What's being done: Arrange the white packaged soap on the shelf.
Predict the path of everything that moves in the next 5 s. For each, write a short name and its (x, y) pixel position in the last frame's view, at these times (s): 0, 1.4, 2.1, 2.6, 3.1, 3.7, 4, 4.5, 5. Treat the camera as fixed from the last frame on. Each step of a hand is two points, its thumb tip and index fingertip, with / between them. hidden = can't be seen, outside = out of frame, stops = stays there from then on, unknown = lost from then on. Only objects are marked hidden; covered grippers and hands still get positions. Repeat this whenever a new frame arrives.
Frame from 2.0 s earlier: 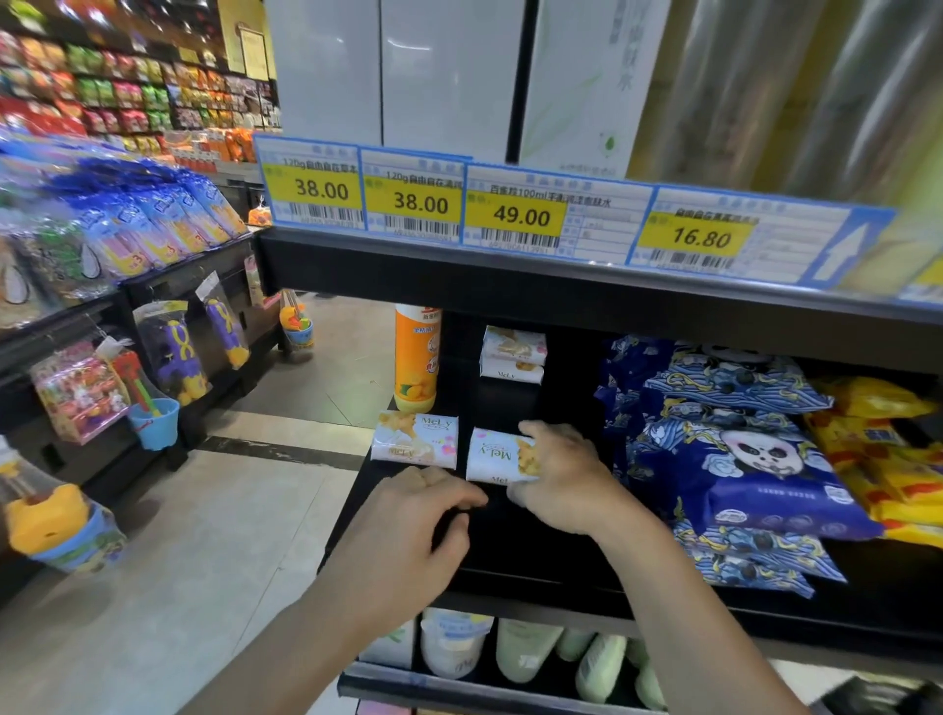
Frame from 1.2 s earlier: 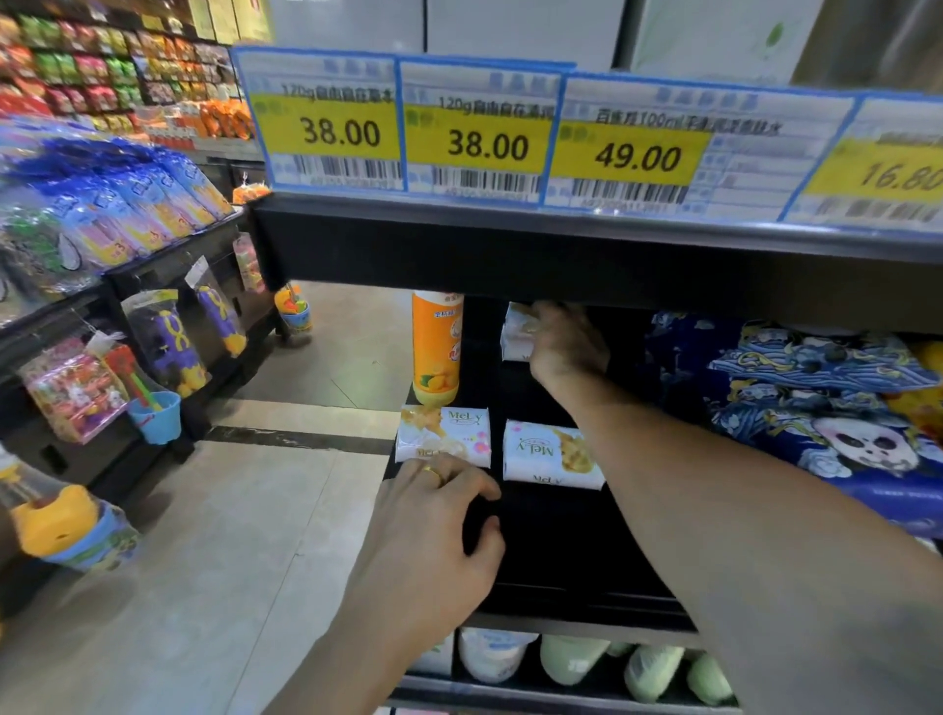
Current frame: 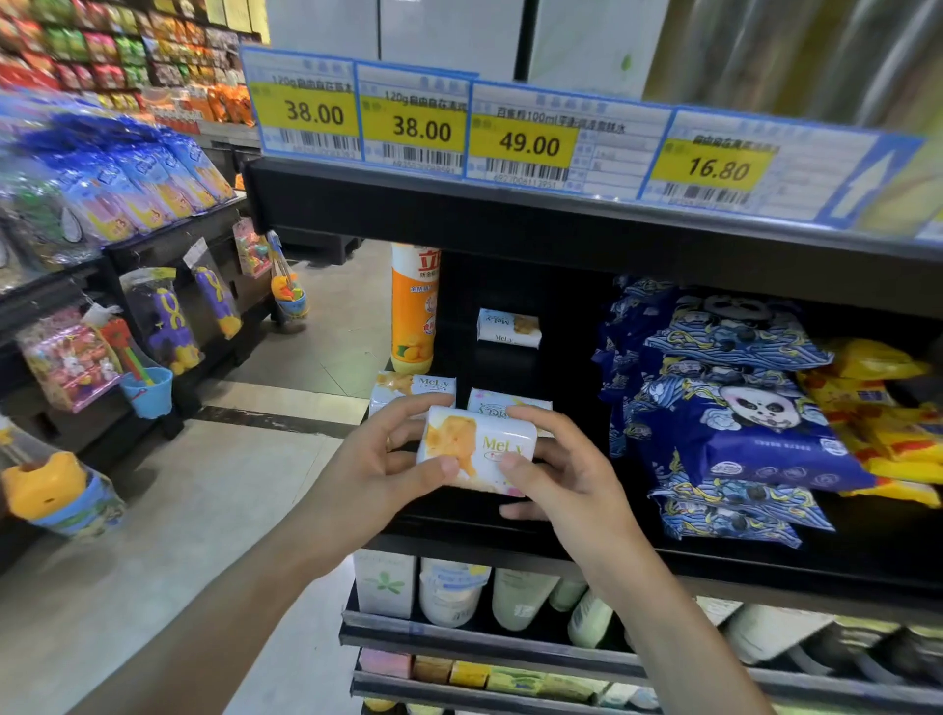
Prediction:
white MeLy soap bar: (477, 450) (481, 442) (491, 454) (495, 456) (483, 455) (469, 439) (460, 440) (487, 363) (499, 388)
left hand: (462, 462)/(453, 399) (458, 465)/(465, 421) (425, 425)/(447, 397) (452, 503)/(471, 415) (457, 487)/(465, 427) (449, 446)/(452, 422) (445, 424)/(456, 434) (418, 453)/(447, 449) (418, 465)/(454, 450)
right hand: (504, 456)/(507, 409) (512, 459)/(522, 407) (523, 456)/(523, 414) (523, 435)/(513, 429) (529, 410)/(499, 433) (516, 484)/(534, 427) (464, 480)/(459, 409) (484, 389)/(483, 327) (494, 405)/(483, 343)

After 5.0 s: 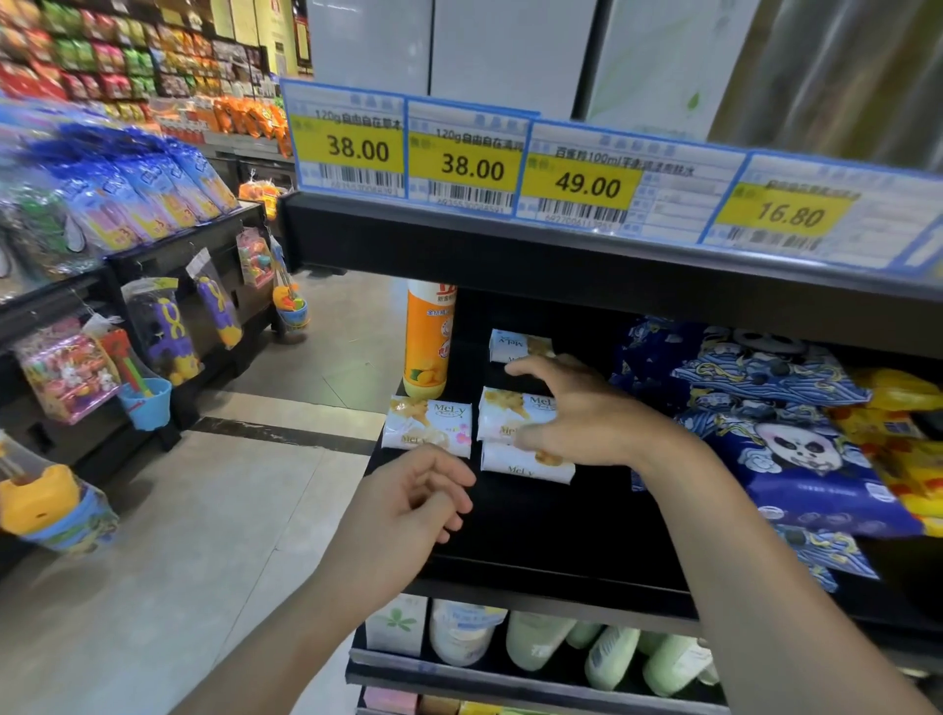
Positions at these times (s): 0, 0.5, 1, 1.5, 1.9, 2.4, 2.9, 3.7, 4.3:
white MeLy soap bar: (519, 346) (508, 346) (504, 337) (500, 426) (483, 476) (515, 485) (503, 488) (504, 481) (515, 484)
left hand: (435, 498)/(475, 485) (455, 511)/(469, 500) (460, 507)/(474, 489) (411, 424)/(428, 414) (471, 470)/(457, 439) (421, 514)/(463, 436) (470, 513)/(486, 452) (484, 499)/(485, 458) (422, 475)/(456, 420)
right hand: (514, 435)/(502, 369) (523, 355)/(534, 323) (503, 358)/(530, 331) (504, 468)/(521, 386) (508, 506)/(541, 426) (546, 484)/(538, 451) (548, 451)/(512, 461) (534, 500)/(527, 445) (555, 481)/(534, 460)

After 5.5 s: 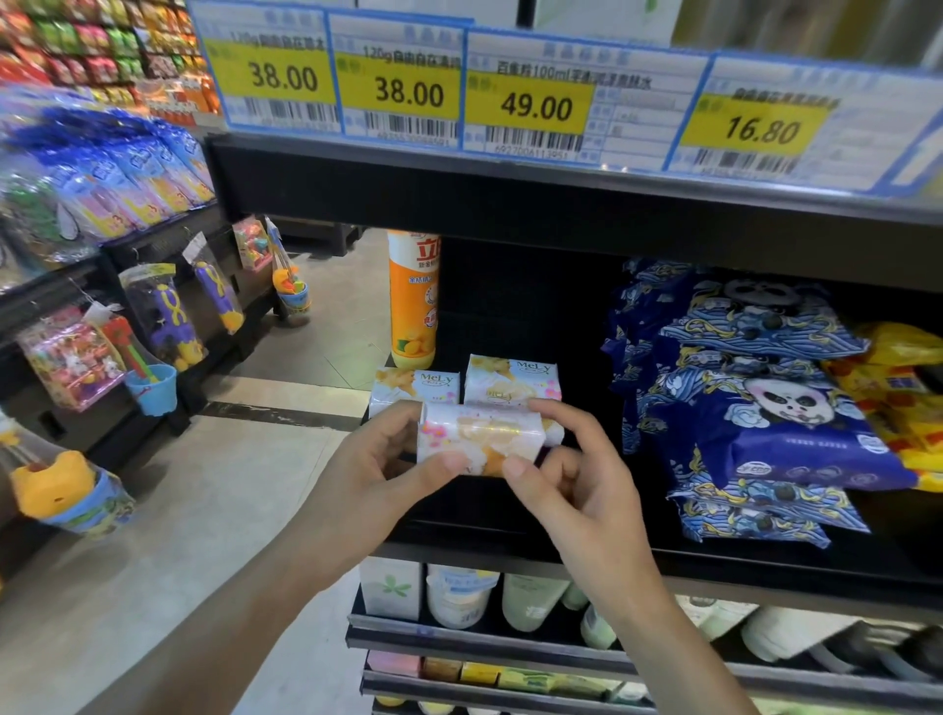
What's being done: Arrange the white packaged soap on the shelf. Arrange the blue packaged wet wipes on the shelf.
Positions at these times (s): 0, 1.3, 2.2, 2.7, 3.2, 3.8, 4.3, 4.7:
white MeLy soap bar: (414, 389) (414, 389) (414, 389) (414, 389) (414, 389) (417, 391) (505, 318) (508, 321)
white MeLy soap bar: (553, 432) (553, 432) (525, 396) (518, 367) (513, 341) (505, 347) stops
white MeLy soap bar: (513, 380) (513, 380) (508, 315) (505, 306) (503, 299) (510, 293) stops
white MeLy soap bar: (480, 439) (503, 317) hidden hidden hidden hidden hidden hidden
left hand: (463, 450)/(465, 416) (434, 462)/(460, 440) (511, 462)/(524, 394) unknown
right hand: (516, 463)/(531, 404) (521, 326)/(507, 291) (526, 339)/(510, 291) unknown

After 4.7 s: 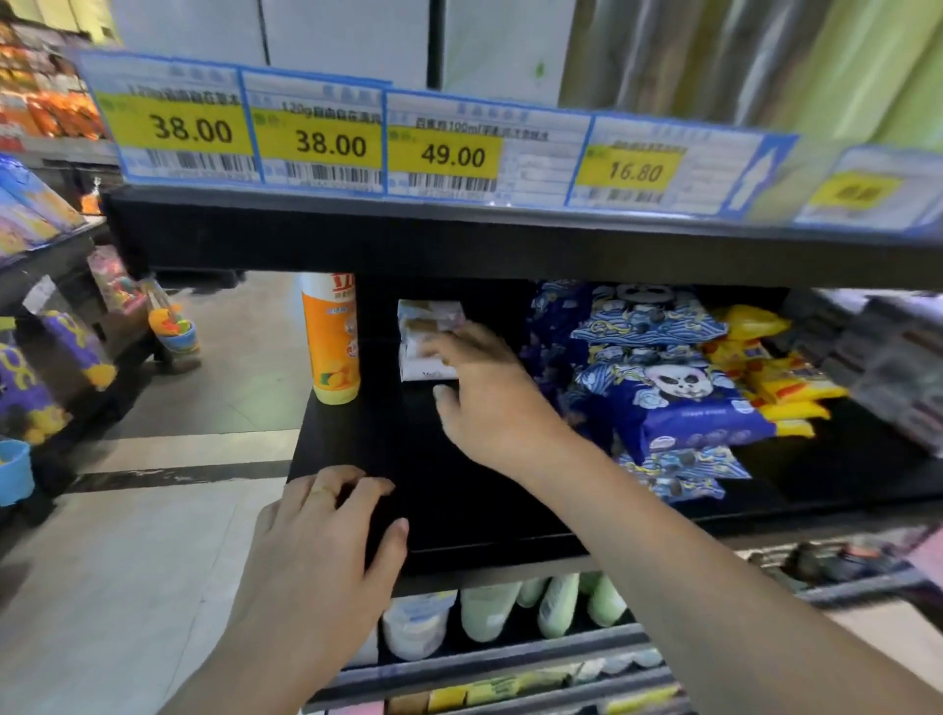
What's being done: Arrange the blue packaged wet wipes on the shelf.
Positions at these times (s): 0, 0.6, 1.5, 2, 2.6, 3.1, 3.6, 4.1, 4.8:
blue panda wet wipes pack: (684, 402) (684, 402) (691, 487) (719, 528) (712, 505) (693, 539) (789, 574) (757, 545) (744, 574)
left hand: (397, 533)/(386, 499) (520, 517)/(507, 493) (690, 506)/(639, 469) (722, 565)/(670, 486) (661, 475)/(646, 516) (715, 576)/(594, 474) (815, 665)/(716, 465) (616, 537)/(616, 530) (564, 527)/(628, 599)
right hand: (444, 386)/(419, 350) (706, 472)/(712, 382) (739, 571)/(782, 431) (787, 566)/(723, 494) (720, 559)/(725, 469) (717, 586)/(733, 461) (791, 562)/(680, 546) (769, 601)/(749, 512) (714, 617)/(714, 516)

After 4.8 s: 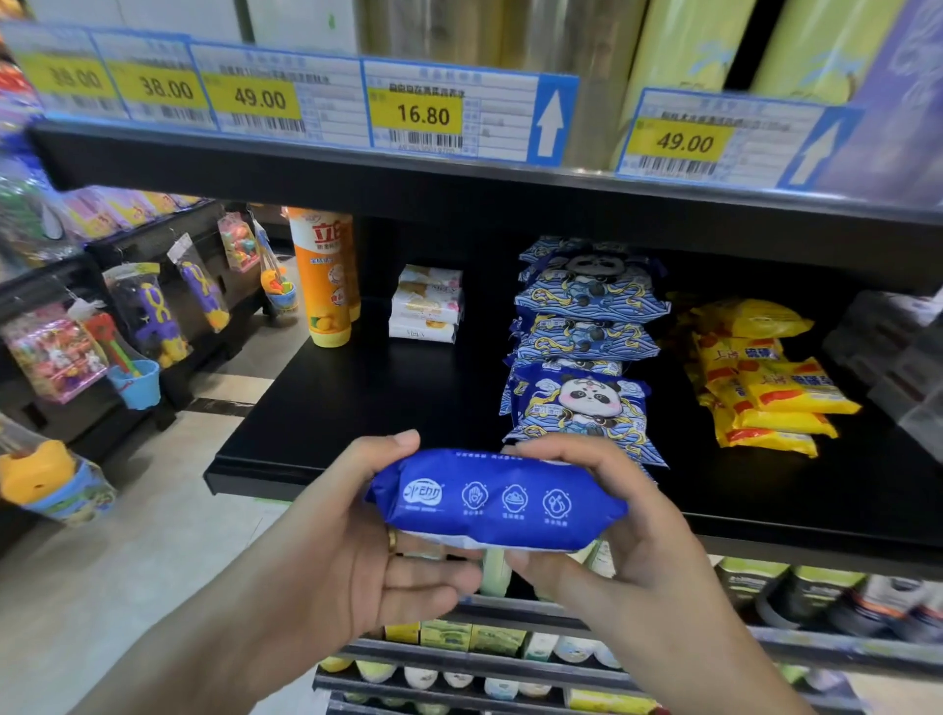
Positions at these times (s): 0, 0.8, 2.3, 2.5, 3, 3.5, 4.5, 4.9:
blue panda wet wipes pack: (497, 501) (432, 456) (328, 353) (302, 342) (317, 357) stops
blue panda wet wipes pack: (585, 407) (585, 407) (585, 407) (585, 407) (583, 408) (528, 476) (537, 509) (513, 512)
left hand: (415, 456)/(405, 507) (413, 540)/(407, 369) (306, 375)/(332, 321) (356, 394)/(378, 356) (436, 418)/(453, 418) (522, 476)/(520, 452) (481, 569)/(481, 424) (461, 496)/(492, 495)
right hand: (507, 553)/(519, 459) (483, 478)/(508, 407) (511, 415)/(511, 383) (560, 471)/(589, 385) (607, 446)/(588, 398) (564, 539)/(573, 463) (568, 576)/(554, 464) (524, 604)/(560, 440)

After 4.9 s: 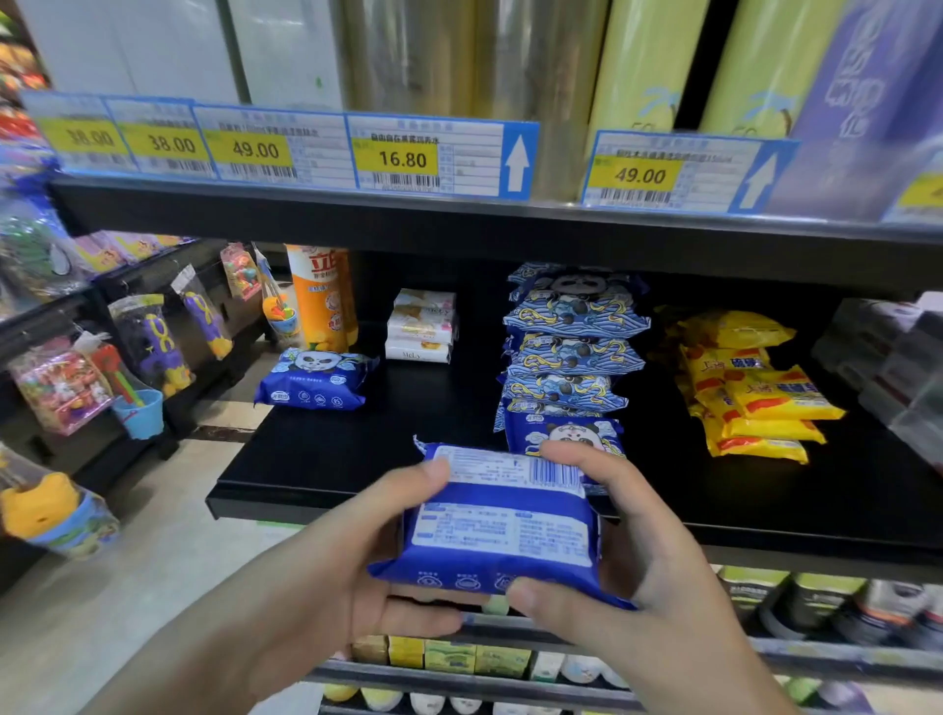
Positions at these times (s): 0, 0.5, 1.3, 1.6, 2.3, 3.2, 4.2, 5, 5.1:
blue panda wet wipes pack: (501, 523) (490, 513) (484, 531) (452, 530) (296, 356) (292, 340) (315, 342) stops
blue panda wet wipes pack: (567, 435) (567, 435) (567, 435) (567, 435) (567, 435) (567, 435) (560, 462) (505, 501) (515, 511)
left hand: (452, 510)/(484, 509) (485, 543)/(481, 486) (464, 588)/(473, 474) (466, 550)/(466, 450) (304, 391)/(299, 312) (308, 368)/(317, 320) (460, 448)/(470, 457) (501, 545)/(497, 468) (498, 558)/(502, 476)
right hand: (509, 610)/(543, 452) (517, 629)/(593, 413) (506, 585)/(509, 497) (496, 615)/(494, 475) (386, 562)/(399, 479) (362, 539)/(364, 476) (563, 503)/(568, 448) (575, 498)/(522, 487) (556, 508)/(511, 495)

